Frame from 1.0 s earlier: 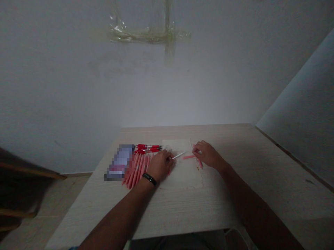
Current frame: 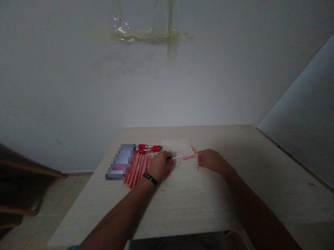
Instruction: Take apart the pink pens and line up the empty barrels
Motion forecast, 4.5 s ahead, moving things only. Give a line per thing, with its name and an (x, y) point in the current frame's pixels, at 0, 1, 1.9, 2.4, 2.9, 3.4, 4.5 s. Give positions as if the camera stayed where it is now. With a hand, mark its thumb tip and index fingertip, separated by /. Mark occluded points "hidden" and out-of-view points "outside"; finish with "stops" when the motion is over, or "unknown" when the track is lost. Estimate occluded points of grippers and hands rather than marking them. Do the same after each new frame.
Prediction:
long pink pen: (196, 153) (194, 150) (198, 152) (194, 149) (198, 151) (200, 160) hidden
left hand: (172, 160)/(172, 161) (172, 160)/(172, 161) (171, 160)/(172, 161) (171, 160)/(172, 161) (171, 160)/(172, 161) (171, 160)/(172, 161) (174, 161)/(176, 154)
right hand: (201, 164)/(200, 163) (196, 158)/(196, 159) (203, 159)/(203, 159) (191, 159)/(191, 159) (202, 152)/(202, 149) (200, 156)/(198, 152) (191, 160)/(191, 160)

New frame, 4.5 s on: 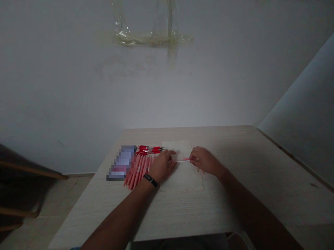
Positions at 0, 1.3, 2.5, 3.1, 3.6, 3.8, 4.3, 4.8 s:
pink pen section with clip: hidden (180, 160) (181, 158) (175, 155) (176, 155) (178, 159) (176, 157) (174, 154)
left hand: (174, 162)/(177, 155) (179, 163)/(181, 159) (178, 161)/(179, 159) (173, 157)/(173, 156) (175, 159)/(174, 159) (178, 161)/(179, 159) (178, 159)/(177, 157) (172, 156)/(171, 155)
right hand: (191, 161)/(192, 161) (184, 160)/(185, 158) (185, 158)/(187, 156) (184, 161)/(187, 162) (184, 158)/(186, 159) (184, 157)/(184, 157) (183, 160)/(184, 159) (181, 162)/(184, 163)

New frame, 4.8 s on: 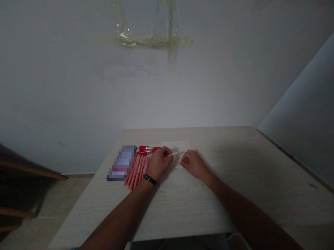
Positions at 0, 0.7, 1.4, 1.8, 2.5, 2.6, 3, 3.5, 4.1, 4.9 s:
pink pen section with clip: (174, 154) (175, 157) (176, 160) stops
left hand: (172, 156)/(171, 156) (175, 160)/(174, 156) (175, 164)/(176, 160) (166, 149)/(166, 151) (166, 149)/(165, 154) (166, 149)/(165, 153) (166, 150)/(168, 152) (166, 153)/(169, 151) (170, 155)/(172, 152) (177, 160)/(177, 160)
right hand: (181, 163)/(184, 163) (189, 154)/(191, 156) (192, 151)/(194, 154) (199, 150)/(201, 152) (198, 148)/(205, 155) (198, 148)/(205, 155) (198, 148)/(203, 155) (199, 148)/(201, 152) (199, 150)/(198, 150) (192, 155)/(192, 156)

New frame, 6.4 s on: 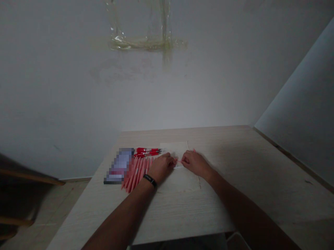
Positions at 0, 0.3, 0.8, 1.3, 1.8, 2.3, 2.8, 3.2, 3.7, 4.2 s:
left hand: (175, 163)/(174, 166) (175, 163)/(174, 167) (173, 161)/(174, 161) (172, 163)/(175, 163) (174, 162)/(176, 162) (175, 163)/(176, 164) (173, 160)/(173, 160) (172, 163)/(173, 161) (174, 162)/(177, 160) (174, 159)/(175, 159)
right hand: (182, 162)/(184, 163) (184, 160)/(186, 161) (185, 162)/(186, 162) (186, 162)/(186, 162) (185, 161)/(186, 161) (180, 164)/(180, 163) (182, 161)/(182, 162) (182, 161)/(183, 161) (186, 158)/(185, 157) (187, 157)/(183, 154)

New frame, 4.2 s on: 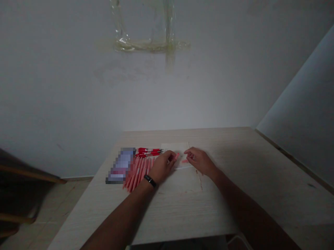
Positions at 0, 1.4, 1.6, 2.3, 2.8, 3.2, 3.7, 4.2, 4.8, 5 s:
white pen refill: (184, 167) (184, 167) (184, 167) (184, 167) (184, 167) (184, 167) (182, 163) (180, 159) stops
left hand: (176, 160)/(176, 159) (174, 166)/(175, 162) (174, 165)/(175, 161) (177, 171)/(178, 168) (176, 170)/(177, 168) (177, 171)/(177, 168) (176, 170)/(177, 169) (173, 160)/(174, 159) stops
right hand: (189, 158)/(185, 155) (191, 163)/(191, 163) (191, 163)/(191, 163) (191, 163)/(190, 163) (191, 162)/(189, 161) (190, 162)/(189, 163) (185, 162)/(186, 164) (194, 156)/(193, 156) stops

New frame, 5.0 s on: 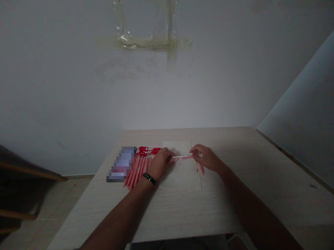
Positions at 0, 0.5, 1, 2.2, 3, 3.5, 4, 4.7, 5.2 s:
short pink pen barrel: (188, 158) (188, 158) (188, 158) (190, 156) (192, 152) (191, 152) (188, 156) (181, 158) (186, 154)
left hand: (174, 158)/(176, 159) (175, 159)/(178, 160) (172, 160)/(173, 159) (176, 163)/(178, 162) (174, 162)/(175, 161) (173, 163)/(174, 162) (174, 163)/(177, 162) (182, 162)/(181, 151) (173, 158)/(172, 157)
right hand: (194, 156)/(191, 154) (190, 159)/(187, 158) (193, 154)/(192, 154) (189, 160)/(187, 155) (193, 153)/(192, 153) (191, 154)/(190, 154) (189, 157)/(187, 157) (180, 165)/(177, 163) (186, 157)/(186, 157)

